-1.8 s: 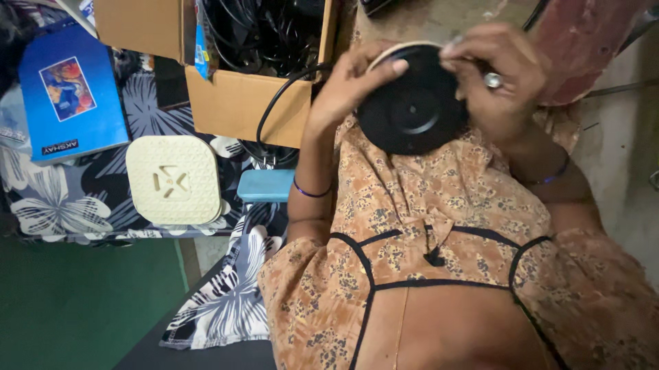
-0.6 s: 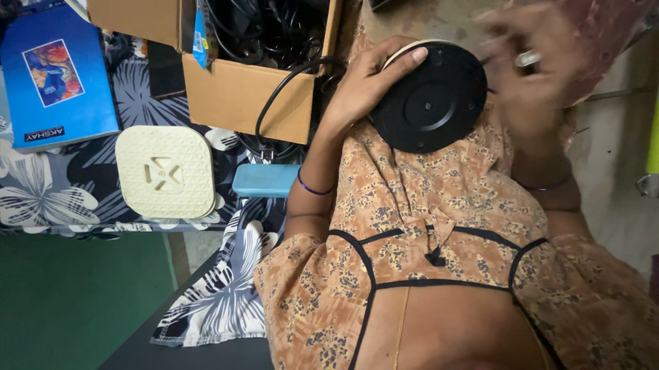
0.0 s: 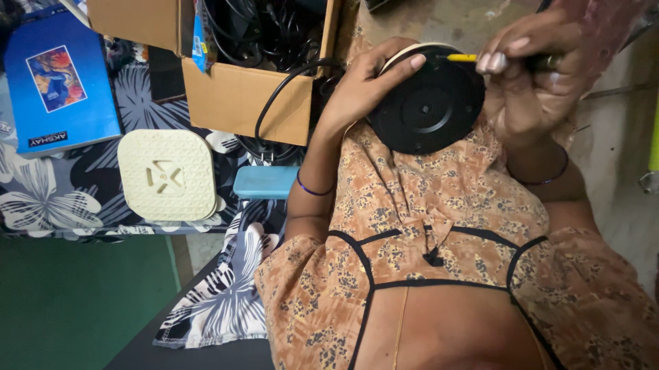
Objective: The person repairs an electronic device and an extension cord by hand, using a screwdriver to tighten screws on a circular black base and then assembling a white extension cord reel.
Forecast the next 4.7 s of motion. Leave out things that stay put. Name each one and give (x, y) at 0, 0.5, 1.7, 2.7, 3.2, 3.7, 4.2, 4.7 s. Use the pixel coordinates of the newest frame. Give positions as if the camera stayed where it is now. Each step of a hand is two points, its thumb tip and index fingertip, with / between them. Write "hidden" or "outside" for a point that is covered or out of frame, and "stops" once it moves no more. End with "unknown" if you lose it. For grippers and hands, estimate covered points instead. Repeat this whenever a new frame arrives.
round black and cream extension cord reel: (425, 101) (424, 99) (426, 99) (425, 105) (416, 63) outside (423, 55) (485, 57)
green and yellow screwdriver: (505, 62) (490, 68) hidden outside outside hidden hidden hidden
left hand: (417, 63)/(423, 53) (418, 61)/(424, 50) (422, 62)/(424, 48) (421, 68)/(422, 54) (383, 16)/(389, 19) outside outside outside
right hand: (503, 62)/(519, 52) (487, 57)/(499, 47) (483, 76)/(482, 56) (463, 83)/(476, 64) (491, 18)/outside unknown

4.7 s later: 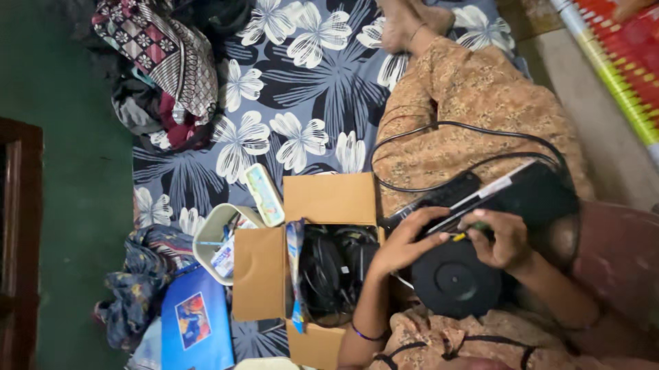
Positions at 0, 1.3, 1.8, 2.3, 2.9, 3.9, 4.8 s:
round black and cream extension cord reel: (456, 276) (438, 232) (438, 232) (438, 232) (438, 232) (438, 232) (445, 241)
green and yellow screwdriver: (471, 231) (449, 186) (413, 177) (413, 177) hidden (465, 163) (464, 206)
long black power strip: (505, 206) (481, 169) (470, 169) (456, 147) (440, 120) (438, 138) (429, 136)
worn brown and red board: (561, 252) (561, 252) (533, 210) (494, 163) (485, 141) stops
black remote control: (438, 199) (438, 199) (438, 199) (420, 162) (401, 121) (398, 170) (398, 187)
left hand: (442, 240)/(443, 214) (442, 201)/(441, 178) (446, 205)/(421, 182) unknown
right hand: (468, 226)/(478, 209) (477, 207)/(472, 205) (610, 194)/(636, 171) (547, 138)/(554, 121) (442, 208)/(432, 202) (477, 178)/(475, 170) (462, 249)/(469, 224)

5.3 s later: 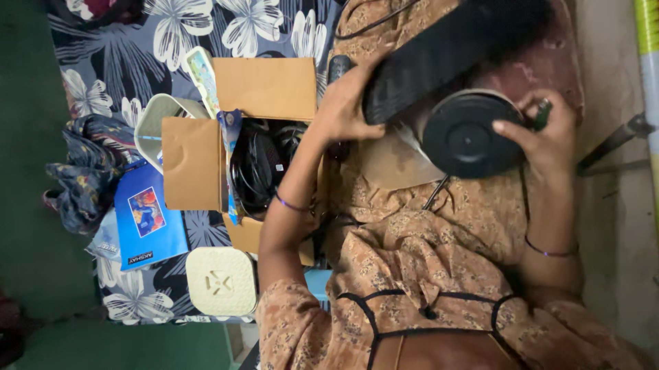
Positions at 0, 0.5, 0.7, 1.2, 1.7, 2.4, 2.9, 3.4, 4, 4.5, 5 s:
round black and cream extension cord reel: (472, 136) (433, 117) (430, 122) (432, 152) (427, 159) (424, 163) (423, 161) (431, 166) (427, 173) (428, 172) (412, 149)
green and yellow screwdriver: (540, 114) (478, 83) (492, 81) (397, 88) (376, 93) (392, 95) hidden hidden hidden (498, 100) (473, 120)
long black power strip: (455, 53) (465, 59) (438, 67) hidden hidden (376, 106) stops
left hand: (382, 128)/(384, 49) (388, 91)/(385, 49) (377, 104)/(366, 80) (424, 165)/(402, 125) (422, 168)/(409, 127) (428, 151)/(426, 115) (416, 138)/(428, 121) (431, 133)/(433, 119) (427, 137)/(431, 130) (424, 176)/(424, 127) (402, 157)/(383, 127)
right hand: (496, 126)/(521, 109) (467, 95)/(481, 88) (507, 98)/(509, 91) (461, 115)/(469, 103) (431, 123)/(435, 111) (441, 123)/(443, 111) (428, 125)/(433, 120) (447, 118)/(437, 114) (441, 124)/(435, 121) (516, 115)/(534, 98) (521, 148)/(540, 139)

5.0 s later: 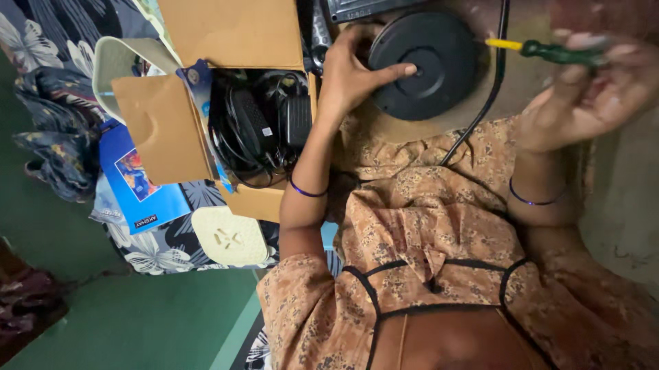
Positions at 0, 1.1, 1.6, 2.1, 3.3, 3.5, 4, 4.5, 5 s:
round black and cream extension cord reel: (423, 67) (422, 75) (425, 77) (426, 79) (429, 68) (426, 71) (428, 66) (436, 54) (428, 61)
green and yellow screwdriver: (542, 50) (475, 49) (483, 50) (485, 54) (498, 40) (498, 37) (497, 30) (559, 26) (524, 86)
left hand: (409, 77)/(384, 33) (411, 82)/(384, 37) (414, 86)/(390, 36) (414, 88)/(393, 38) (416, 74)/(390, 26) (418, 75)/(390, 22) (419, 65)/(395, 21) (423, 53)/(382, 32) (412, 56)/(375, 37)
right hand: (587, 63)/(621, 47) (471, 62)/(483, 59) (514, 40)/(489, 35) (513, 45)/(489, 48) (497, 38)/(514, 28) (488, 45)/(477, 33) (494, 26)/(499, 15) (570, 37)/(595, 17) (538, 85)/(555, 71)

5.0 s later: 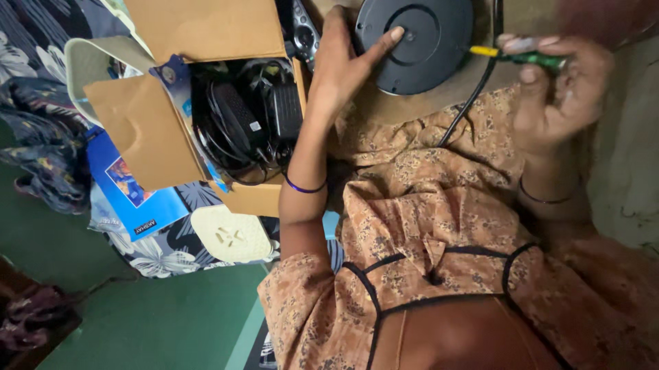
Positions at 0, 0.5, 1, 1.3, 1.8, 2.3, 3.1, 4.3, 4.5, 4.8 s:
round black and cream extension cord reel: (414, 38) (413, 44) (415, 45) (416, 45) (417, 44) (417, 43) (423, 40) (420, 33) (421, 32) (424, 25)
green and yellow screwdriver: (517, 58) (503, 64) (514, 62) (502, 61) (499, 65) (483, 77) (498, 60) (448, 94) (443, 94) (409, 118)
left hand: (396, 34)/(356, 16) (396, 41)/(360, 3) (397, 42)/(362, 5) (399, 43)/(362, 5) (400, 40)/(357, 3) (400, 40)/(360, 1) (404, 38)/outside (399, 25)/(372, 5) (399, 25)/(375, 4) (403, 21)/outside
right hand: (532, 55)/(549, 38) (509, 63)/(525, 50) (515, 63)/(537, 47) (497, 59)/(515, 49) (475, 66)/(514, 51) (476, 74)/(483, 65) (494, 59)/(495, 57) (440, 86)/(449, 77) (427, 89)/(440, 82) (402, 104)/(403, 98)

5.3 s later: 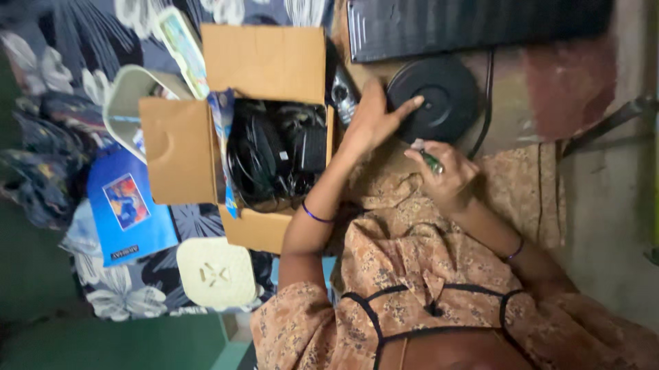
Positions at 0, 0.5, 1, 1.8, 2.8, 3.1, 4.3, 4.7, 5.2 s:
round black and cream extension cord reel: (432, 102) (435, 100) (437, 102) (436, 99) (440, 121) (439, 122) (427, 129) stops
green and yellow screwdriver: (428, 159) (430, 159) hidden hidden (483, 99) (482, 102) hidden hidden hidden
black remote control: (341, 90) (341, 90) (341, 90) (341, 90) hidden hidden hidden (323, 56) outside
left hand: (420, 101)/(385, 88) (419, 99)/(387, 89) (420, 101)/(389, 88) (421, 95)/(386, 85) (409, 92)/(389, 82) (391, 85)/(380, 81) (338, 77)/(328, 55) (327, 71)/(324, 61) outside
right hand: (413, 150)/(428, 146) (409, 166)/(418, 142) (427, 172)/(397, 157) (427, 158)/(419, 148) (469, 86)/(472, 72) (465, 89)/(467, 76) (464, 73)/(476, 44) (457, 73)/(467, 36) (459, 56)/(473, 22)

